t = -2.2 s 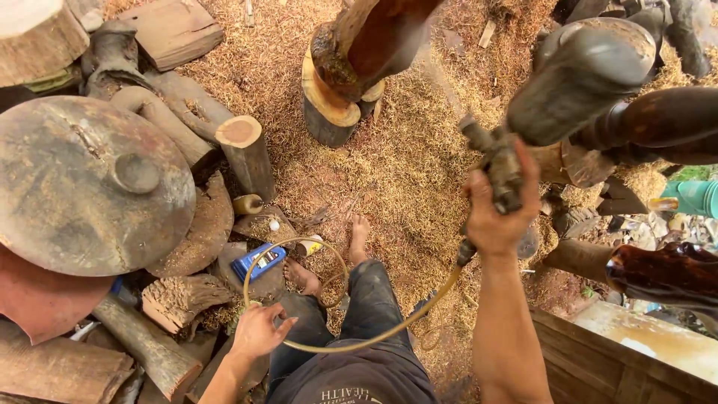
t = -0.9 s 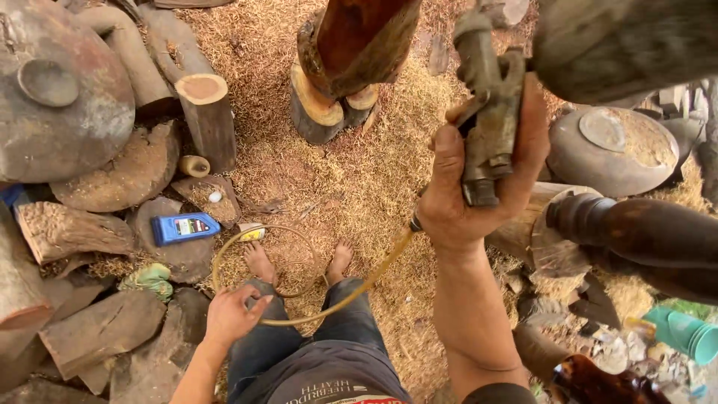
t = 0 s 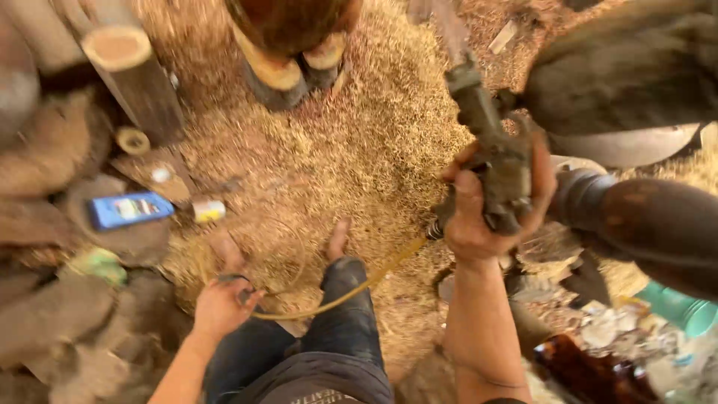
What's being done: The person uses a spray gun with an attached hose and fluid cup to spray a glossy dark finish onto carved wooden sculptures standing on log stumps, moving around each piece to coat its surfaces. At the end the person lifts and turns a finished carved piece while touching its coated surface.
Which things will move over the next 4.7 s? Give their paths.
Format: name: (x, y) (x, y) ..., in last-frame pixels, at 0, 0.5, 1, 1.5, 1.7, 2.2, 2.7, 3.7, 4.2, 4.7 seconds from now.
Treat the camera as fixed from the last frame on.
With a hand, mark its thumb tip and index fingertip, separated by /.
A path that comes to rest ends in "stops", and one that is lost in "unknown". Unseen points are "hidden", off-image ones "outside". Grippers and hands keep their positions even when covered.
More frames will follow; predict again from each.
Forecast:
metal spray gun with fluid cup: (501, 146) (454, 131) (359, 155) (233, 152) (213, 135) (254, 154) (266, 176) (219, 149) (142, 81) (221, 154)
yellow air hose: (280, 316) (328, 333) (305, 328) (175, 305) (143, 267) (139, 243) (188, 200) (138, 194) (128, 205) (132, 200)
left hand: (262, 295)/(249, 293) (310, 311)/(299, 313) (286, 305)/(277, 304) (153, 268)/(144, 267) (117, 235)/(101, 236) (125, 185)/(115, 180) (175, 139)/(171, 138) (98, 127)/(111, 123) (98, 127)/(114, 125) (113, 138)/(123, 133)
right hand: (467, 174)/(532, 146) (436, 159)/(455, 128) (355, 182)/(370, 152) (219, 178)/(232, 151) (203, 152)/(226, 137) (246, 166)/(257, 147) (254, 185)/(269, 180) (198, 97)/(204, 83) (142, 92)/(140, 64) (215, 158)/(228, 153)

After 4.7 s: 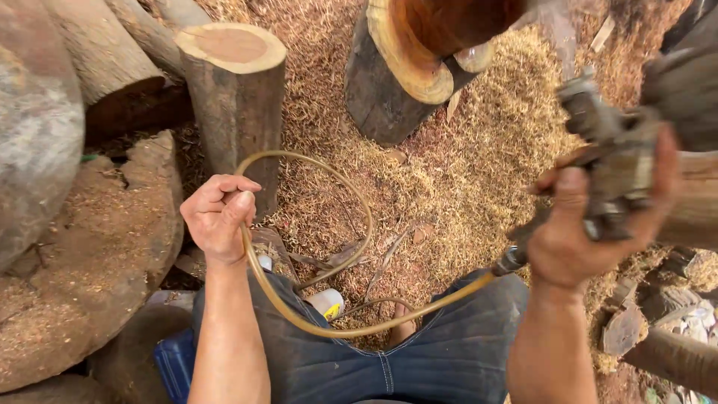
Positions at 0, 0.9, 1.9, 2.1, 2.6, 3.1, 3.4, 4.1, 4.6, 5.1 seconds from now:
metal spray gun with fluid cup: (623, 151) (589, 184) (483, 90) (470, 123) (471, 141) (510, 73) (487, 82) (592, 199) (577, 177) (617, 129)
yellow air hose: (286, 312) (297, 314) (272, 320) (273, 326) (272, 334) (268, 309) (253, 308) (329, 317) (470, 244) (523, 265)
left hand: (244, 194)/(250, 184) (285, 213)/(274, 201) (285, 222)/(273, 206) (288, 222)/(273, 208) (290, 227)/(279, 210) (290, 233)/(283, 216) (289, 241)/(284, 218) (335, 230)/(322, 214) (447, 270)/(428, 258) (528, 303)/(508, 293)
right hand: (581, 168)/(659, 143) (550, 200)/(625, 182) (461, 113)/(504, 88) (451, 137)/(484, 109) (450, 152)/(487, 122) (486, 88)/(532, 66) (462, 107)/(502, 75) (559, 210)/(604, 189) (562, 204)/(579, 170) (598, 149)/(626, 122)

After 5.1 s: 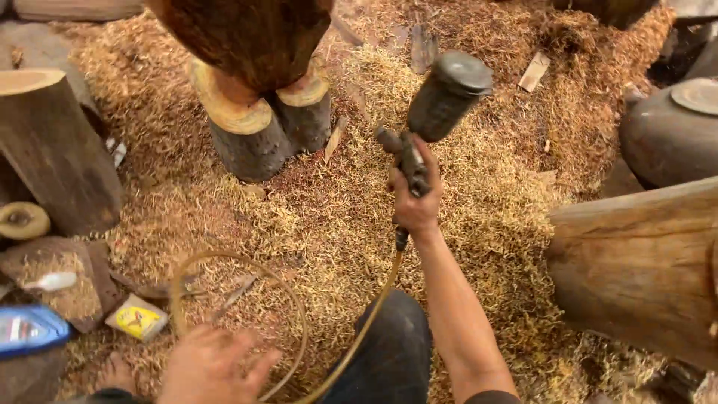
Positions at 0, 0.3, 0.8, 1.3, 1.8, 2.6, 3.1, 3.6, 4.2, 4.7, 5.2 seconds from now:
metal spray gun with fluid cup: (408, 148) (390, 174) (447, 142) (422, 143) (447, 120) outside (415, 104) (355, 136) (393, 119) (411, 140) (370, 174)
yellow air hose: (297, 309) (345, 324) (390, 282) (379, 299) (380, 300) (371, 286) (376, 293) (377, 295) (377, 295) (379, 299) (377, 303)
left hand: (275, 358)/(258, 340) (384, 398)/(373, 394) (415, 377)/(409, 357) (409, 379)/(410, 369) (399, 357)/(397, 349) (398, 366)/(394, 331) (399, 361)/(402, 349) (396, 356)/(395, 349) (390, 362)/(395, 340) (388, 386)/(390, 346) (385, 398)/(386, 355)
right hand: (392, 172)/(414, 139) (379, 199)/(387, 161) (435, 178)/(458, 139) (412, 172)/(424, 133) (435, 155)/(460, 100) (536, 57)/outside (401, 159)/(415, 93) (354, 172)/(361, 112) (385, 155)/(415, 104) (391, 179)/(408, 134) (365, 201)/(374, 160)

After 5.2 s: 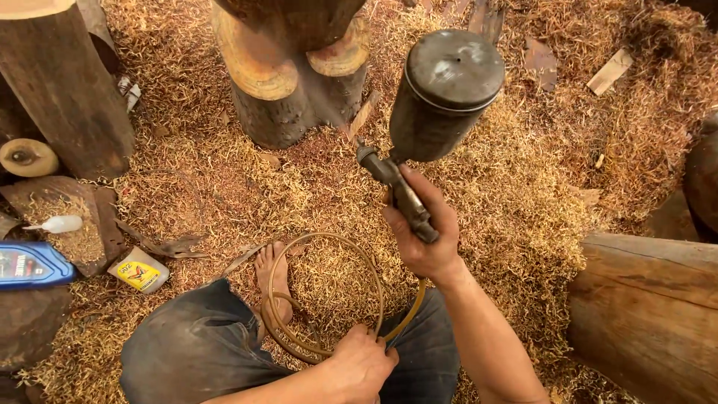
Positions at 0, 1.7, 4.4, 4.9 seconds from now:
metal spray gun with fluid cup: (399, 185) (653, 68) hidden hidden
yellow air hose: (379, 303) (404, 311) hidden hidden
left hand: (371, 400)/(380, 357) (294, 332)/(297, 321) unknown
right hand: (388, 213)/(407, 172) (631, 101)/(633, 78) unknown

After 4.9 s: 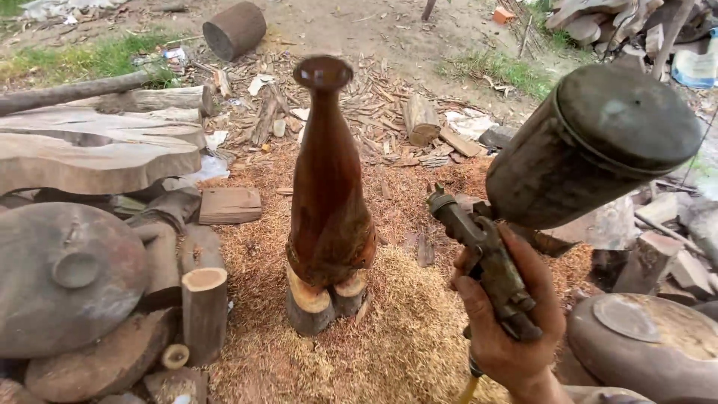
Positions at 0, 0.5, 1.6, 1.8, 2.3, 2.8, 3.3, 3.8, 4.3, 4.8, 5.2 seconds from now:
metal spray gun with fluid cup: (486, 241) (561, 55) (605, 99) (548, 125) (506, 108) (490, 119) (510, 87) (471, 53) (423, 84) (420, 59) (392, 118)
yellow air hose: hidden hidden outside outside (511, 316) (512, 308) (514, 346) (503, 299) (514, 232) (504, 226) (508, 197)
right hand: (461, 285)/(499, 234) (515, 115)/(538, 37) (601, 124)/(616, 81) (565, 143)/(557, 116) (530, 119)/(512, 103) (511, 126)/(492, 114) (542, 97)/(527, 59) (487, 68)/(468, 52) (441, 83)/(422, 77) (440, 66)/(421, 49) (406, 117)/(387, 119)

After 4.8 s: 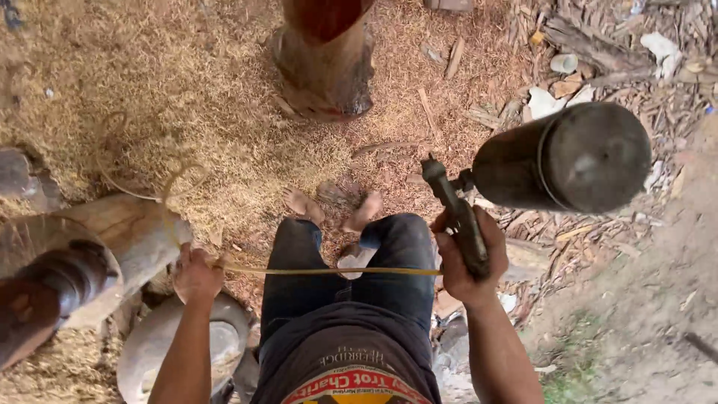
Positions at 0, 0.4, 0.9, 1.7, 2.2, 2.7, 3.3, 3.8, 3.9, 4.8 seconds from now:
metal spray gun with fluid cup: (460, 208) (440, 174) (482, 138) (454, 158) (448, 162) (420, 178) (390, 223) (364, 218) (359, 217) (357, 179)
yellow air hose: (292, 272) (327, 294) (372, 300) (399, 288) (385, 294) (359, 293) (359, 352) (315, 315) (310, 306) (309, 293)
left hand: (226, 257)/(206, 256) (270, 286)/(249, 292) (324, 305)/(310, 312) (352, 288)/(341, 291) (337, 294)/(328, 296) (323, 303)/(311, 310) (288, 335)/(278, 332) (286, 298)/(284, 293) (288, 290)/(285, 286) (293, 279)/(285, 273)
right hand: (440, 238)/(473, 211) (435, 195)/(439, 165) (482, 162)/(489, 130) (460, 178)/(455, 152) (450, 179)/(451, 155) (414, 193)/(424, 172) (394, 236)/(392, 215) (362, 226)/(365, 216) (355, 224)/(360, 218) (354, 191)/(360, 178)

